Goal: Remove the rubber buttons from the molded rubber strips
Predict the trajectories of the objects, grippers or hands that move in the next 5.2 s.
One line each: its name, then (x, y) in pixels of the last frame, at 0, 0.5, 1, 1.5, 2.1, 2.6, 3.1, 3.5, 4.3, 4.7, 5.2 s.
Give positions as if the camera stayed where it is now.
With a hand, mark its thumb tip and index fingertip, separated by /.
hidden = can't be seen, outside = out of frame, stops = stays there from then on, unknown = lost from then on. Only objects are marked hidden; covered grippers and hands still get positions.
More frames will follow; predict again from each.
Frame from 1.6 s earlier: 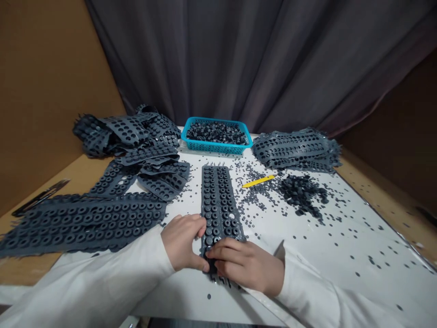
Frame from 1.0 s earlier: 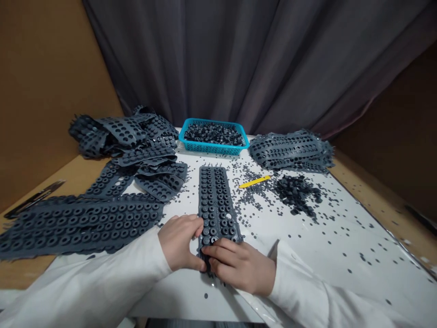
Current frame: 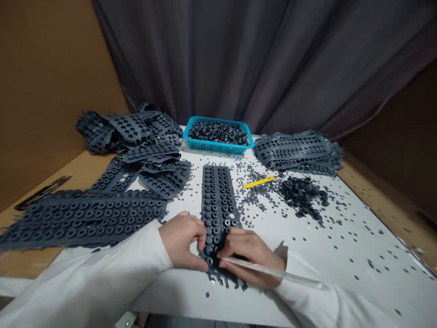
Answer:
flat white stick tool: (270, 271) (264, 290) (266, 293) (269, 264) (263, 284) (266, 255) (252, 245) (255, 233) (250, 225) (248, 220) (245, 218)
right hand: (222, 262)/(225, 262) (217, 267)/(220, 262) (217, 267)/(219, 262) (221, 251)/(221, 247) (216, 246)/(215, 247) (219, 245)/(220, 241) (217, 224)/(217, 225) (218, 231)/(218, 230) (217, 224)/(217, 221) (215, 207)/(215, 207) (214, 205)/(213, 204)

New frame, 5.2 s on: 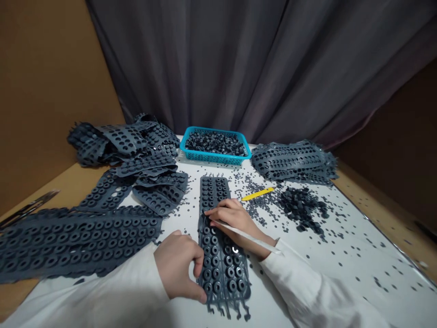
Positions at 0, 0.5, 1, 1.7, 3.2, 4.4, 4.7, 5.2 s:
flat white stick tool: (246, 236) (246, 227) (249, 236) (243, 221) (237, 195) (231, 187) (231, 181) (229, 185)
right hand: (212, 222)/(211, 221) (212, 225)/(213, 223) (211, 220)/(212, 220) (210, 210)/(207, 208) (212, 190)/(211, 190) (209, 185)/(208, 184) (212, 179)/(210, 180) (210, 189)/(210, 189)

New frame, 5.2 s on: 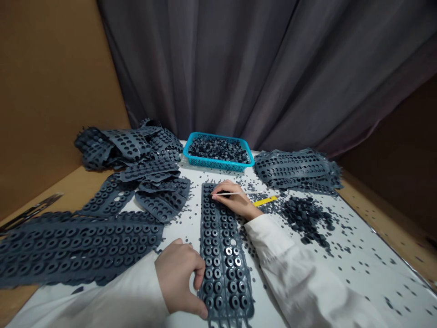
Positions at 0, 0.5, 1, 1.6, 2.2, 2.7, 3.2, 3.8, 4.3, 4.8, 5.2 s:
flat white stick tool: (232, 193) (231, 192) (233, 191) (243, 182) (233, 192) (233, 195) (235, 193) (233, 193) (231, 186) (231, 185) (242, 177)
right hand: (213, 197)/(213, 196) (209, 193)/(208, 193) (210, 188)/(208, 190) (218, 182)/(216, 183) (212, 196)/(214, 196) (212, 194)/(210, 195) (214, 188)/(213, 189) (211, 189)/(210, 189) (211, 187)/(211, 188) (211, 183)/(210, 184) (225, 171)/(224, 173)

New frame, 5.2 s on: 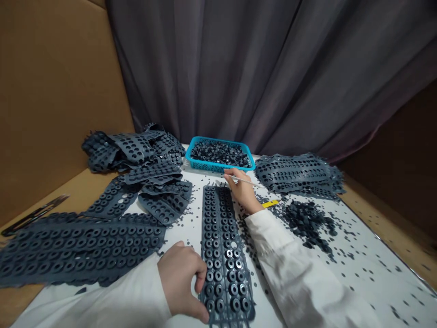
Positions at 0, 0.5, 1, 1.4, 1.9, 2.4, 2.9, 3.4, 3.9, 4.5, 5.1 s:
dark gray rubber button strip: (223, 238) (226, 242) (278, 246) (326, 248) (342, 237) (351, 225) (331, 243) (321, 249) (133, 219) (55, 272) (82, 253)
flat white stick tool: (243, 180) (311, 219) outside (376, 273) (370, 225) (418, 222) (402, 241) (399, 246) (255, 227) (176, 247) (184, 204)
dark gray rubber button strip: (166, 203) (166, 203) (166, 203) (166, 203) (166, 203) (166, 203) (166, 203) (166, 203) (166, 203) (166, 203) (163, 188)
left hand: (211, 318)/(195, 293) (206, 309)/(208, 290) (286, 284)/(285, 284) (250, 222)/(246, 215) (300, 201)/(286, 206) (307, 203)/(287, 212) (298, 210)/(276, 217) (272, 219)/(254, 216) (104, 187)/(105, 181) (32, 254)/(54, 233) (95, 239)/(114, 209)
right hand: (227, 175)/(226, 176) (273, 195)/(264, 197) (297, 294)/(313, 305) (360, 237)/(381, 244) (384, 213)/(393, 216) (372, 208)/(396, 220) (371, 219)/(394, 227) (360, 216)/(385, 224) (235, 192)/(258, 195) (166, 227)/(166, 223) (181, 191)/(183, 186)

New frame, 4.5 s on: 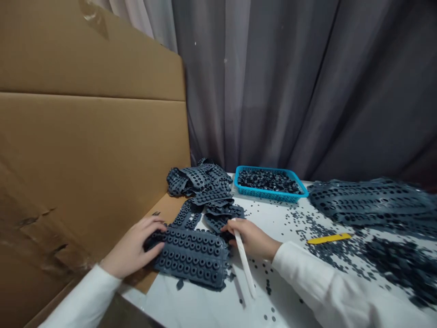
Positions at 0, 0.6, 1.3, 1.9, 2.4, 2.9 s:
dark gray rubber button strip: (183, 252) (188, 258) (170, 249) stops
flat white stick tool: (244, 261) (244, 224) (260, 204) (244, 157) (254, 180) (266, 206)
dark gray rubber button strip: (188, 215) (188, 215) (183, 217) (176, 219) (207, 243) (241, 252)
dark gray rubber button strip: (222, 219) (225, 210) (234, 208) (233, 180) (213, 161) (210, 195)
left hand: (161, 243)/(168, 233) (187, 242)/(192, 222) unknown
right hand: (232, 242)/(233, 237) (239, 212)/(241, 207) (251, 199)/(258, 196) (238, 162)/(242, 157) (227, 148)/(232, 144) (255, 210)/(261, 219)

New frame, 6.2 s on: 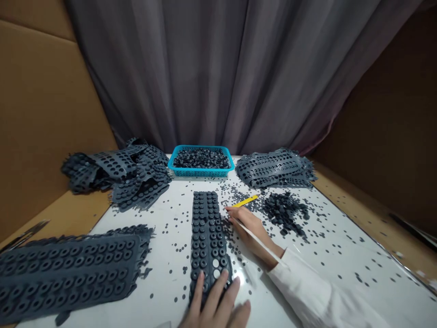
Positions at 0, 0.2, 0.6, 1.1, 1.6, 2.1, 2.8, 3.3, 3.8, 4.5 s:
flat white stick tool: (259, 242) (263, 234) (260, 236) (261, 235) (261, 236) (262, 236) (286, 270) (285, 269) (280, 255) (271, 247)
dark gray rubber button strip: (208, 241) (212, 245) (211, 245) (216, 246) stops
small round rubber button: hidden hidden (199, 219) (205, 212) (214, 222) (217, 226) (220, 229) (220, 229) hidden hidden
left hand: (237, 314)/(247, 292) (210, 242)/(215, 227) (205, 217)/(207, 219) (206, 212)/(204, 214) (210, 221)/(214, 220) (218, 227)/(216, 223) (223, 229)/(215, 228) (220, 223)/(216, 227) unknown
right hand: (232, 218)/(228, 219) (236, 216)/(232, 215) (237, 220)/(232, 220) (236, 223)/(233, 224) (235, 223)/(232, 225) (235, 224)/(232, 225) (244, 252)/(237, 250) (243, 251)/(237, 251) (241, 239)/(236, 240) (239, 233)/(235, 236)

